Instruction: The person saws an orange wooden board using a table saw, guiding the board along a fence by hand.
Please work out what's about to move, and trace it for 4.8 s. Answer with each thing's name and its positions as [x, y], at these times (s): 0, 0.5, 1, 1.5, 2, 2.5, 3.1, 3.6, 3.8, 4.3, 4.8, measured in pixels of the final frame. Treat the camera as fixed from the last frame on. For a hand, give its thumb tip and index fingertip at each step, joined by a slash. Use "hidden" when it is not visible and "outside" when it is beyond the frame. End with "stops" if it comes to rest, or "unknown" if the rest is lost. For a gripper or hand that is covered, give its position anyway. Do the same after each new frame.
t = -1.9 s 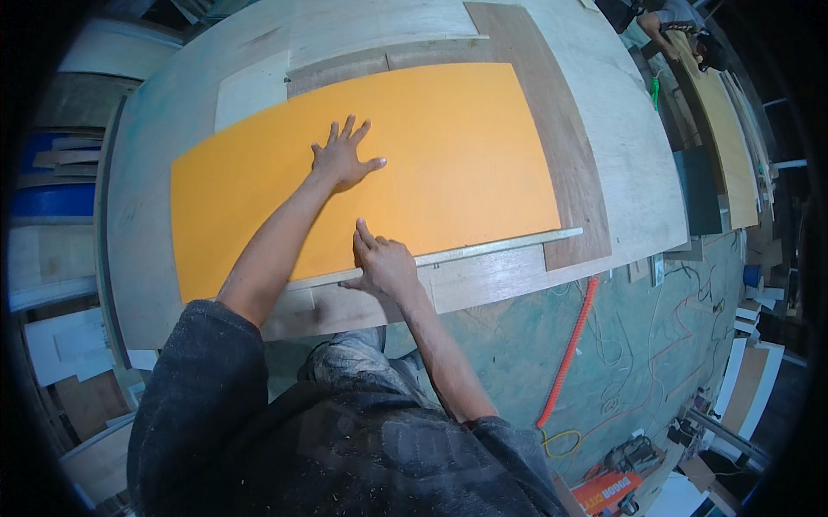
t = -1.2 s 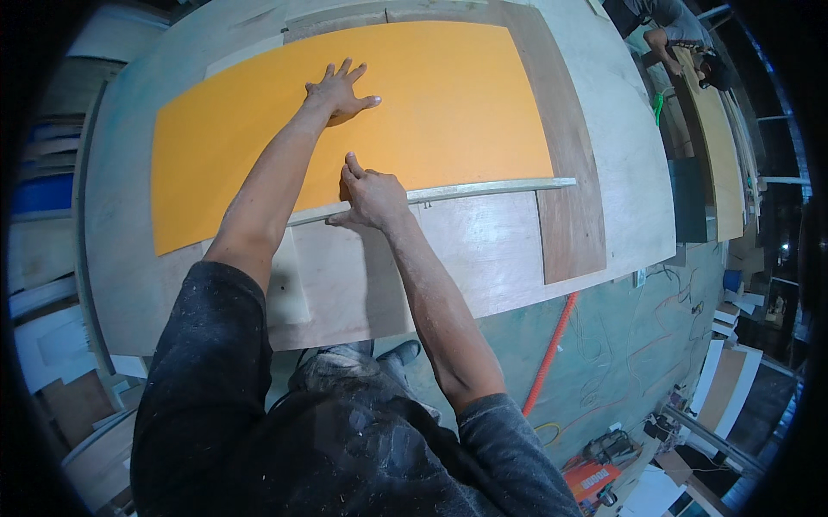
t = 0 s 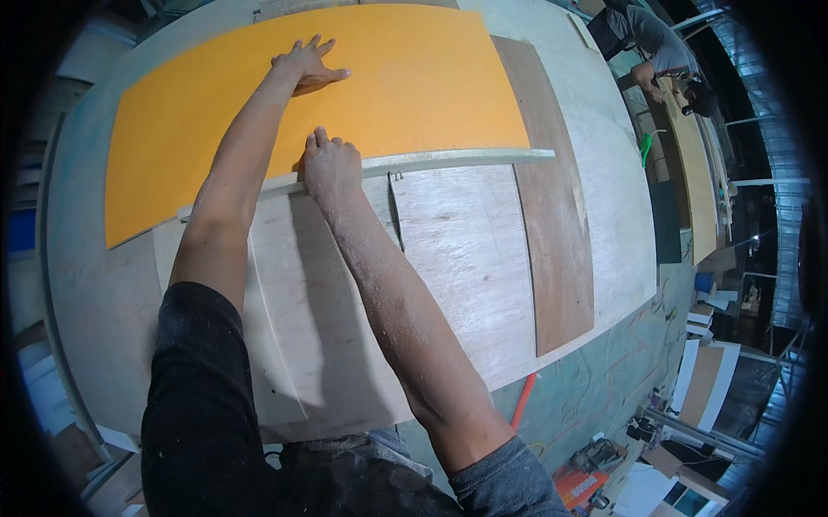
orange wooden board: [318, 80] [319, 99] [321, 118] [315, 114] [333, 130] [333, 125] [338, 132] [334, 136] [330, 141] [319, 121] [331, 122]
wooden saw sled with fence: [367, 165] [372, 175] [370, 196] [362, 205] [362, 205] [362, 205] [362, 205] [362, 205] [362, 205] [362, 205] [380, 216]
left hand: [347, 80]/[334, 41] [359, 89]/[345, 51] [362, 112]/[350, 73] [316, 110]/[308, 94] [176, 230]/[190, 244] [171, 230]/[183, 228] [175, 233]/[189, 232] [169, 240]/[186, 241] [177, 243]/[189, 247] [262, 127]/[248, 124] unknown
right hand: [303, 168]/[318, 148] [316, 183]/[329, 148] [334, 211]/[331, 176] [342, 203]/[355, 185] [523, 173]/[537, 200] [524, 167]/[531, 191] [527, 179]/[537, 206] [527, 180]/[535, 204] [528, 181]/[536, 207] [355, 241]/[378, 178] [331, 221]/[332, 185]

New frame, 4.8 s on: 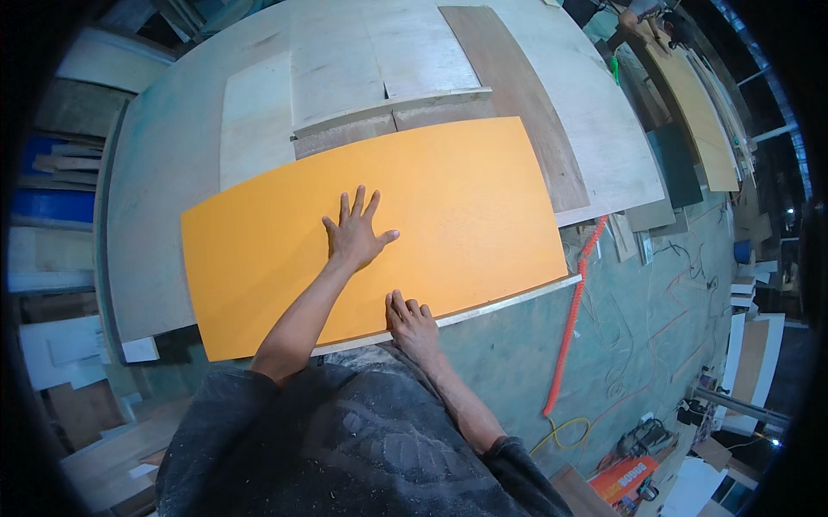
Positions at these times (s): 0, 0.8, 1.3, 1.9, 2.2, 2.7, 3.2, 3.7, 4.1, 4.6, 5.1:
orange wooden board: [375, 233] [370, 172] [365, 141] [354, 103] [356, 100] [346, 79] [337, 56] [340, 102] [354, 180] [368, 232] [378, 231]
wooden saw sled with fence: [437, 323] [421, 247] [411, 208] [396, 162] [393, 151] [382, 125] [371, 95] [382, 145] [411, 252] [431, 314] [423, 318]
right hand: [397, 321]/[392, 294] [368, 271]/[372, 228] [356, 237]/[365, 197] [345, 193]/[356, 159] [344, 172]/[354, 149] [341, 143]/[348, 123] [334, 102]/[341, 97] [354, 157]/[357, 135] [382, 262]/[380, 232] [391, 322]/[399, 296] [554, 236]/[571, 242]

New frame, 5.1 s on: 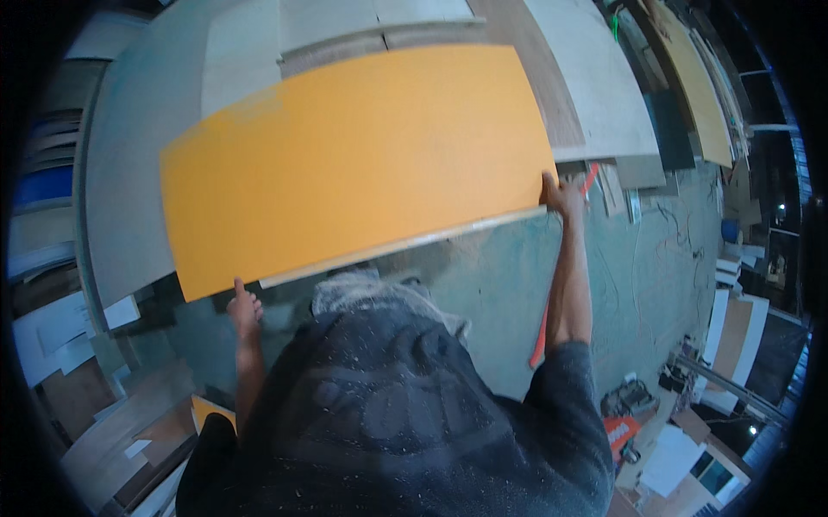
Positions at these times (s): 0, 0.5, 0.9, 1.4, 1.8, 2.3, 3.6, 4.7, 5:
orange wooden board: [358, 155] [358, 151] [355, 146] [354, 149] [357, 148] [350, 154] [354, 151] [358, 110] [356, 94]
wooden saw sled with fence: [411, 243] [411, 243] [411, 243] [411, 243] [411, 243] [411, 243] [411, 243] [414, 202] [409, 184]
left hand: [230, 275]/[243, 288] [222, 278]/[231, 273] [224, 277]/[235, 270] [227, 282]/[237, 272] [227, 282]/[238, 275] [227, 281]/[238, 272] [247, 223]/[230, 227] [369, 125]/[351, 81] [364, 111]/[347, 71]
right hand: [546, 168]/[563, 178] [544, 166]/[553, 187] [548, 164]/[559, 182] [550, 166]/[559, 187] [551, 169]/[560, 187] [553, 170]/[559, 186] [480, 199]/[499, 183] [355, 215]/[357, 179] [345, 210]/[352, 164]

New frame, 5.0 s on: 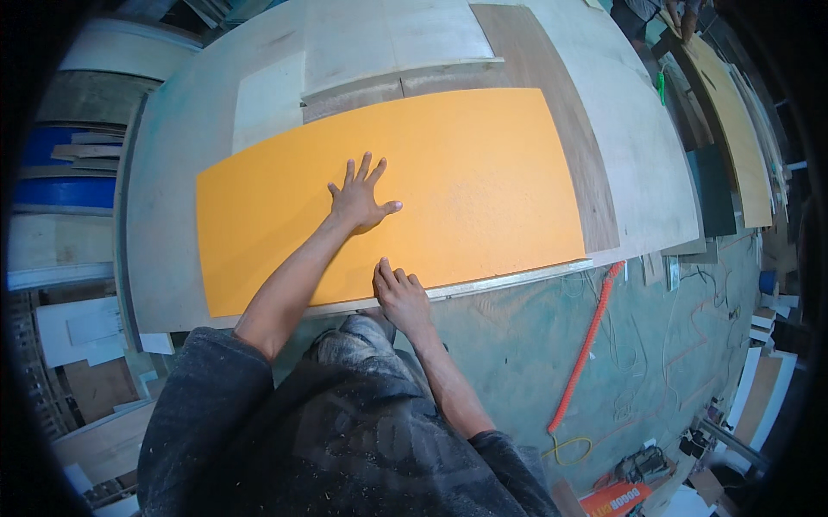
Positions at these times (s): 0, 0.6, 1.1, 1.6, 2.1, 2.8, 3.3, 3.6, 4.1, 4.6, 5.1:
orange wooden board: [388, 194] [385, 146] [381, 114] [372, 78] [362, 47] [366, 117] [381, 235] [384, 255] [392, 250] stops
wooden saw sled with fence: [433, 293] [424, 233] [412, 191] [402, 145] [388, 92] [404, 188] [431, 328] [435, 351] [426, 359] stops
left hand: [397, 211]/[381, 164] [387, 156]/[374, 115] [384, 123]/[371, 86] unknown
right hand: [373, 309]/[381, 268] [359, 257]/[373, 219] [351, 218]/[367, 183] [347, 175]/[362, 139] [345, 97]/[352, 95] [370, 194]/[371, 167] [399, 327]/[398, 299] [397, 349]/[402, 325] [589, 275]/[611, 279] [584, 275]/[588, 288] [589, 270]/[592, 283]

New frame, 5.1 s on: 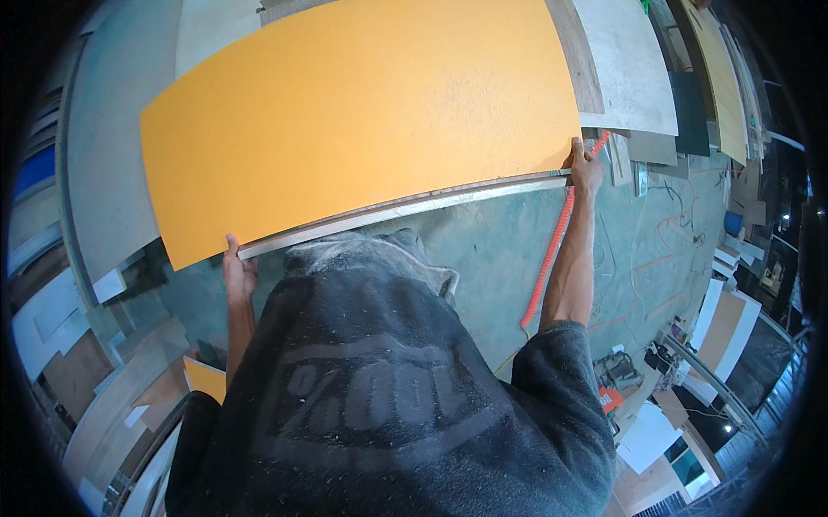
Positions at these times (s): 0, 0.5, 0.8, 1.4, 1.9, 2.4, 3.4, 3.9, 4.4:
orange wooden board: [360, 103] [360, 106] [367, 104] [363, 104] [355, 108] [365, 107] [359, 56] [347, 6] outside
wooden saw sled with fence: [408, 209] [408, 209] [408, 209] [408, 209] [408, 209] [408, 209] [414, 146] [393, 71] [380, 31]
left hand: [228, 234]/[243, 228] [233, 235]/[246, 227] [234, 235]/[249, 227] [231, 236]/[244, 230] [229, 238]/[241, 232] [241, 184]/[228, 190] unknown
right hand: [575, 139]/[576, 156] [580, 144]/[577, 157] [583, 147]/[579, 164] [582, 146]/[574, 165] [581, 149]/[568, 164] [506, 168]/[525, 149] [354, 161]/[354, 125] [330, 114]/[342, 69] [321, 76]/[335, 38]

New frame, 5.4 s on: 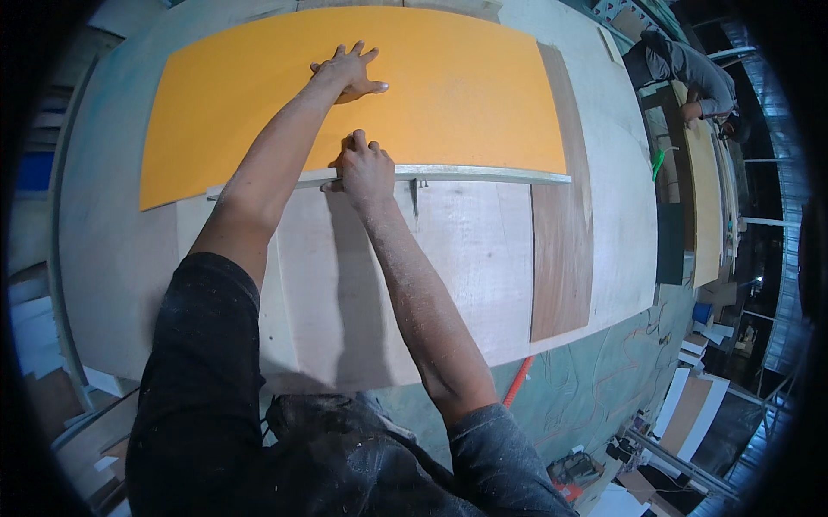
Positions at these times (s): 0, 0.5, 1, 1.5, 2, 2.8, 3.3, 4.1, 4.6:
orange wooden board: [356, 80] [350, 57] [349, 129] [363, 271] [366, 309] [368, 296] [373, 293] [367, 298] [374, 302]
wooden saw sled with fence: [388, 172] [382, 135] [391, 245] [413, 399] [415, 447] stops
left hand: [382, 89]/[374, 48] [378, 66]/[370, 27] [380, 146]/[371, 93] [394, 296]/[384, 239] [387, 348]/[375, 302] [214, 382]/[220, 372] [221, 382]/[230, 372] [222, 389]/[233, 389] [239, 385]/[229, 390]
right hand: [329, 179]/[349, 150] [335, 129]/[346, 121] [343, 232]/[353, 203] [364, 382]/[369, 351] [375, 417]/[387, 390] [552, 334]/[547, 339] [560, 333]/[552, 341] [561, 338]/[554, 348] [541, 362]/[556, 359]

